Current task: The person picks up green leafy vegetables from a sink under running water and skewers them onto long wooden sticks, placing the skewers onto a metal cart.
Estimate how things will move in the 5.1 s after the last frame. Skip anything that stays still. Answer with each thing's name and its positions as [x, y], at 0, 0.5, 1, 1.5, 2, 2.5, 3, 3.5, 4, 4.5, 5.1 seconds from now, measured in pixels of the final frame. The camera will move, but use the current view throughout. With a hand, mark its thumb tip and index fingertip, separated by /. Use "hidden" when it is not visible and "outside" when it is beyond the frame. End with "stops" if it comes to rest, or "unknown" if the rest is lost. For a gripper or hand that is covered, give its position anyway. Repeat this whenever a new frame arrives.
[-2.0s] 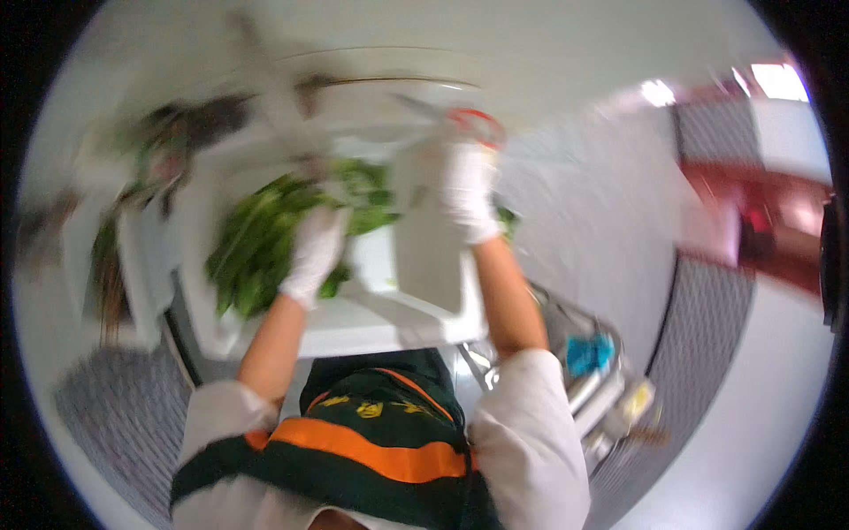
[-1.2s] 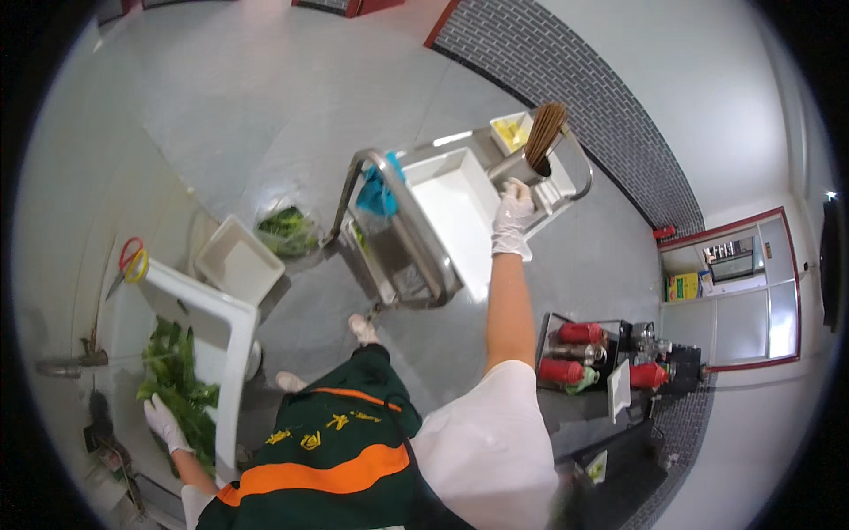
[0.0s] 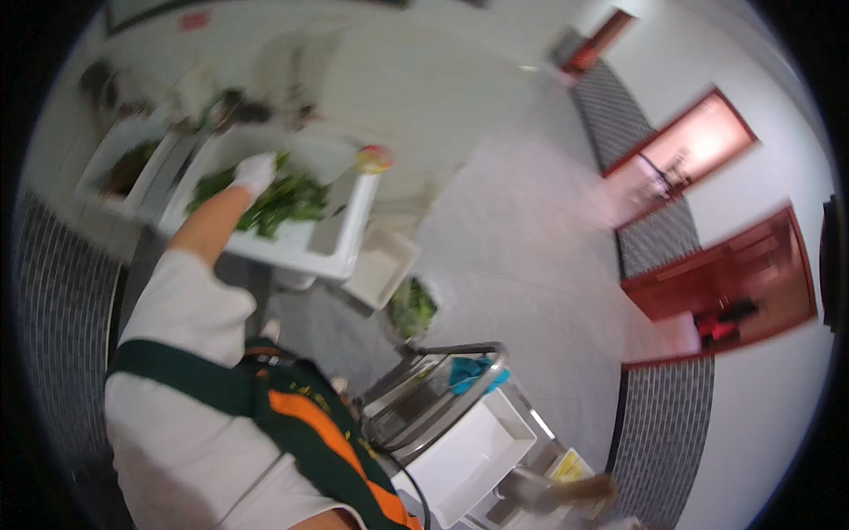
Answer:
bundle of wooden skewers: [456, 384] [298, 196] [206, 197] [215, 212] [212, 195] [210, 192] [209, 193] [208, 196] [205, 207] [206, 203] [194, 206]
single wooden skewer: hidden hidden hidden hidden [233, 193] [228, 189] [227, 190] [224, 195] [216, 211] [218, 205] [204, 209]
green leafy vegetable: hidden hidden hidden [293, 229] [268, 183] [262, 171] [262, 169] [257, 177] [250, 203] [247, 193] [228, 195]
left hand: [270, 166]/[271, 164] [239, 188]/[245, 182] [213, 195]/[215, 205] [212, 216]/[220, 222] [205, 205]/[211, 207] [199, 204]/[204, 204] [198, 204]/[204, 205] [195, 209]/[200, 209] [192, 221]/[196, 221] [193, 215]/[198, 216] [184, 218]/[189, 218]
right hand: [618, 476]/[624, 473] [301, 203]/[302, 199] [274, 227]/[277, 223] [290, 226]/[300, 227] [264, 186]/[268, 184] [259, 171]/[262, 173] [259, 172]/[262, 172] [254, 181]/[258, 179] [247, 208]/[251, 205] [245, 196]/[249, 190] [268, 192]/[277, 195]

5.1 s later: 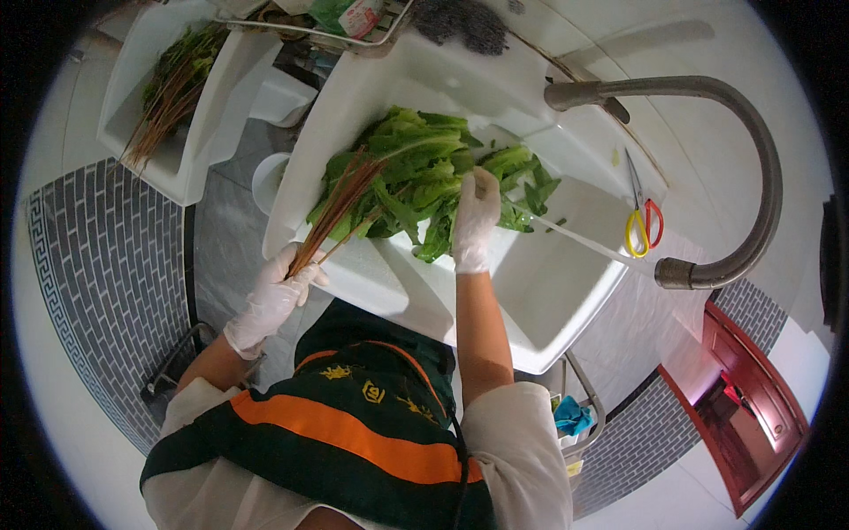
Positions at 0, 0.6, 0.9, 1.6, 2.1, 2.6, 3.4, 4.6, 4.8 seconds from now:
bundle of wooden skewers: [324, 228] [337, 222] [370, 236] [379, 258] [376, 241] [427, 271] [549, 419] [384, 339] [363, 310]
single wooden skewer: [348, 236] [376, 219] [420, 220] [440, 260] [424, 261] [440, 296] [541, 442] hidden hidden
green leafy vegetable: [394, 205] [427, 196] [464, 221] [472, 245] [469, 240] [493, 277] [553, 451] [561, 455] [561, 455]
green leafy vegetable: [496, 164] [490, 156] [527, 182] [519, 234] [501, 248] [525, 289] [558, 449] [564, 461] [564, 461]
left hand: [312, 266]/[320, 259] [317, 267]/[323, 254] [339, 278]/[347, 261] [343, 299]/[349, 286] [351, 293]/[359, 274] [409, 323]/[418, 308] [542, 422]/[542, 407] [390, 367]/[400, 342] [366, 344]/[376, 315]
right hand: [464, 177]/[473, 173] [499, 151]/[514, 131] [521, 177]/[529, 161] [509, 223]/[531, 197] [489, 251]/[525, 215] [438, 316]/[424, 300] [536, 442]/[532, 441] [560, 445]/[567, 447] [525, 329]/[530, 316]

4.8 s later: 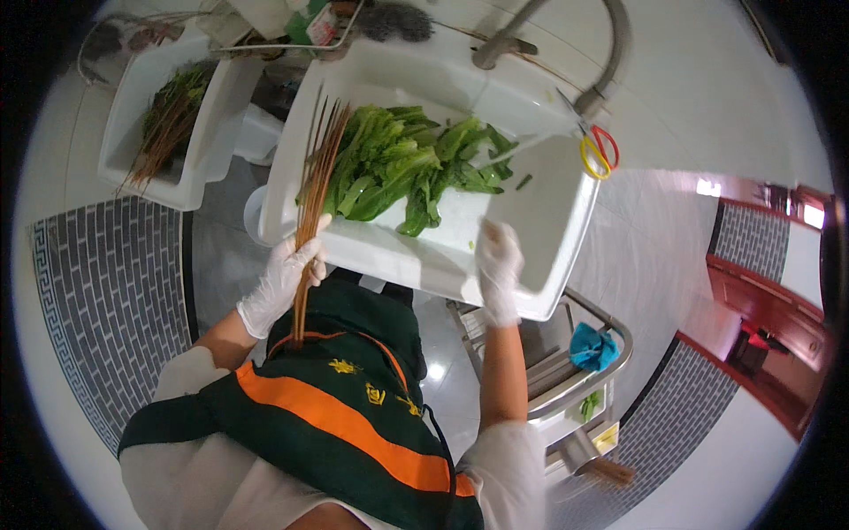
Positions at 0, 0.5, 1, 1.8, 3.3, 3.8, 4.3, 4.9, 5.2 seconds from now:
bundle of wooden skewers: [312, 212] [293, 196] [299, 185] [365, 202] [352, 191] [337, 202] [322, 185] [323, 178] [342, 170]
single wooden skewer: hidden hidden hidden hidden [397, 197] [374, 212] [352, 205] [362, 191] [375, 186]
green leafy vegetable: [460, 139] [462, 124] [411, 173] [447, 160] [445, 149] [413, 163] [370, 172] [380, 163] [392, 158]
green leafy vegetable: hidden hidden hidden hidden hidden hidden [470, 134] [439, 139] [440, 133]
left hand: [316, 241]/[326, 223] [299, 232]/[307, 215] [304, 217]/[314, 200] [346, 246]/[351, 244] [349, 241]/[346, 234] [336, 250]/[333, 245] [324, 240]/[323, 235] [326, 236]/[323, 229] [341, 223]/[337, 216]
right hand: [488, 236]/[488, 222] [447, 143]/[462, 141] [427, 213]/[437, 205] [444, 164]/[449, 154] [446, 157]/[451, 155] [412, 185]/[419, 178] [456, 142]/[464, 147] [430, 150]/[447, 138] [435, 143]/[444, 140]

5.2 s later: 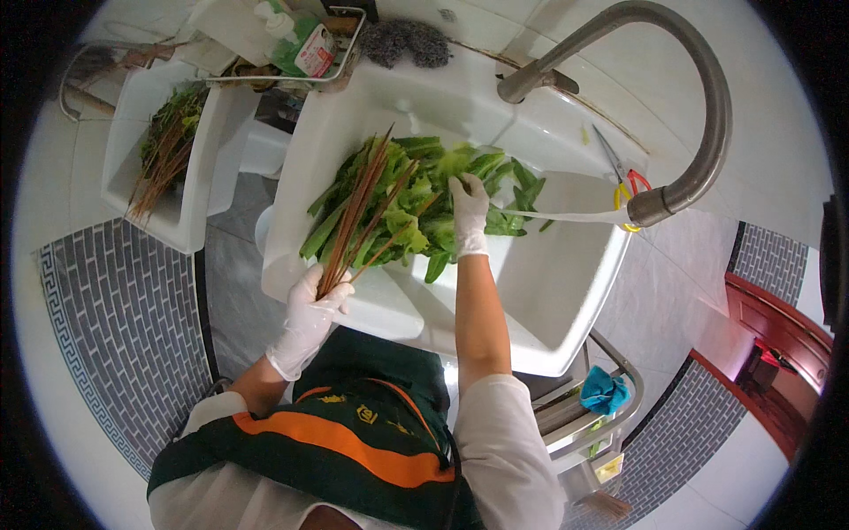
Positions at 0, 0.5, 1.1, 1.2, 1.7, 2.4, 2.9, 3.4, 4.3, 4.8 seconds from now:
red and yellow scissors: [626, 185] [626, 185] [626, 185] [626, 185] [626, 185] [626, 185] [613, 167] [469, 373] [471, 304] [598, 235]
bundle of wooden skewers: [349, 228] [390, 225] [389, 216] [384, 214] [352, 237] [239, 236] [215, 266] [252, 259] [289, 275] [253, 278]
single wooden skewer: [385, 246] [439, 242] [440, 246] [434, 253] [429, 259] [342, 201] [310, 189] [336, 190] [395, 207] [339, 201]
green leafy vegetable: [402, 228] [453, 241] [451, 241] [451, 239] [451, 232] [380, 154] [354, 117] [374, 102] [416, 118] [360, 126]
green leafy vegetable: [458, 170] [501, 180] [508, 185] [507, 184] [494, 187] [388, 129] [365, 88] [384, 77] [428, 93] [364, 97]
left hand: [349, 287]/[346, 278] [380, 292]/[377, 283] [385, 297]/[379, 287] [385, 299]/[379, 289] [374, 306]/[370, 293] [292, 290]/[284, 269] [271, 308]/[258, 281] [302, 277]/[291, 248] [346, 301]/[335, 281] [308, 299]/[298, 277]
right hand: [452, 181]/[462, 176] [500, 199]/[510, 193] [503, 209]/[516, 205] [503, 211]/[518, 207] [483, 218]/[498, 215] [509, 258]/[514, 256] [610, 172]/[621, 155] [500, 339]/[434, 343] [510, 263]/[438, 252] [587, 219]/[604, 212]

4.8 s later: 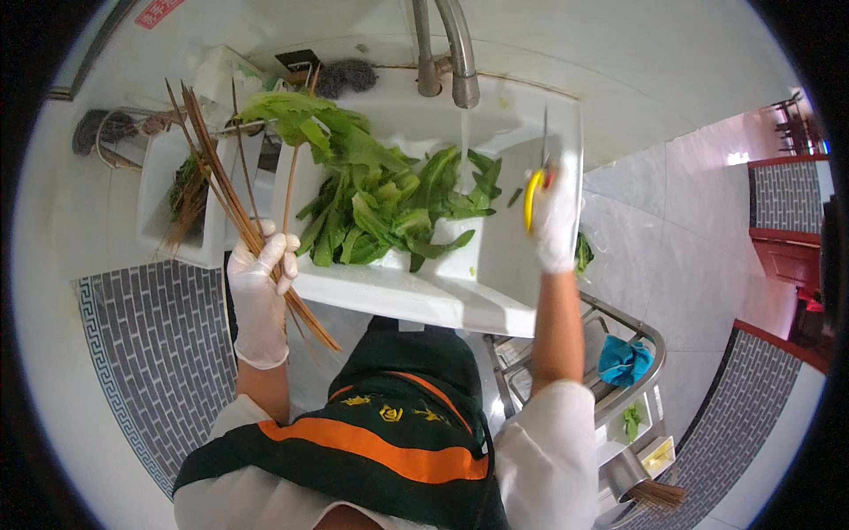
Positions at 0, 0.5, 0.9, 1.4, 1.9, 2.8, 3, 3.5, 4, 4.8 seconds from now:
red and yellow scissors: [541, 183] [558, 123] stops
bundle of wooden skewers: [241, 223] [231, 226] [229, 227] [241, 223] [403, 287] [377, 258] [337, 260] [314, 230] [301, 223] [317, 238]
single wooden skewer: [292, 172] [281, 184] [272, 188] [290, 182] [493, 330] hidden hidden hidden hidden hidden
green leafy vegetable: [314, 136] [305, 155] [292, 155] [311, 141] [543, 301] [619, 423] [618, 427] hidden hidden hidden
green leafy vegetable: [312, 117] [298, 137] [285, 138] [304, 127] [555, 289] [626, 414] [623, 421] hidden hidden hidden
left hand: [276, 238]/[270, 225] [270, 245]/[262, 237] [265, 240]/[257, 230] [274, 239]/[270, 230] [406, 328]/[416, 318] [373, 301]/[381, 277] [341, 291]/[346, 270] [316, 265]/[324, 256] [304, 243]/[312, 237] [320, 271]/[322, 266]
right hand: [532, 176]/[550, 166] [499, 94]/[503, 87] [460, 57]/[452, 57] [513, 90]/[512, 88] [469, 344]/[462, 336] [599, 425]/[597, 422] [673, 410]/[674, 401] [433, 170]/[447, 177] [447, 171]/[455, 170] [389, 191]/[393, 181]

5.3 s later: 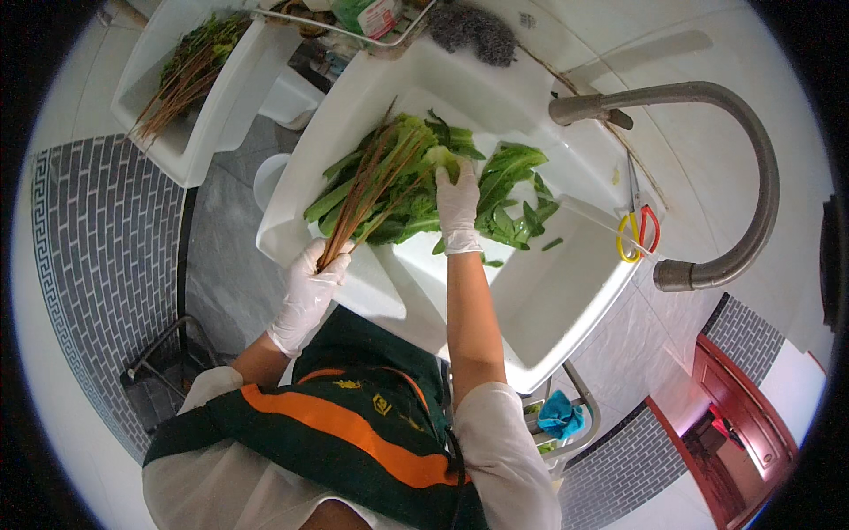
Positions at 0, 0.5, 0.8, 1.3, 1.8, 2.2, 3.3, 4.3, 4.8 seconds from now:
bundle of wooden skewers: [349, 215] [372, 204] [439, 214] [465, 215] [445, 207] [381, 192] [352, 213] [430, 194] [431, 194]
green leafy vegetable: [442, 164] [513, 180] [541, 196] [547, 196] [521, 187] [425, 202] [400, 216] [460, 215] [461, 216]
green leafy vegetable: hidden hidden hidden hidden hidden [460, 169] [466, 170] [524, 169] [520, 173]
left hand: [346, 261]/[349, 252] [366, 249]/[369, 241] [410, 257]/[414, 249] [426, 257]/[422, 256] [412, 255]/[404, 257] [362, 248]/[363, 244] [334, 267]/[336, 258] [394, 248]/[392, 244] [392, 250]/[398, 242]
right hand: [440, 168]/[455, 158] [518, 185]/[526, 178] [544, 196]/[547, 188] [540, 205]/[551, 193] [520, 202]/[528, 195] [430, 207]/[442, 190] [477, 184]/[475, 197] [508, 180]/[521, 170] [507, 183]/[517, 176]

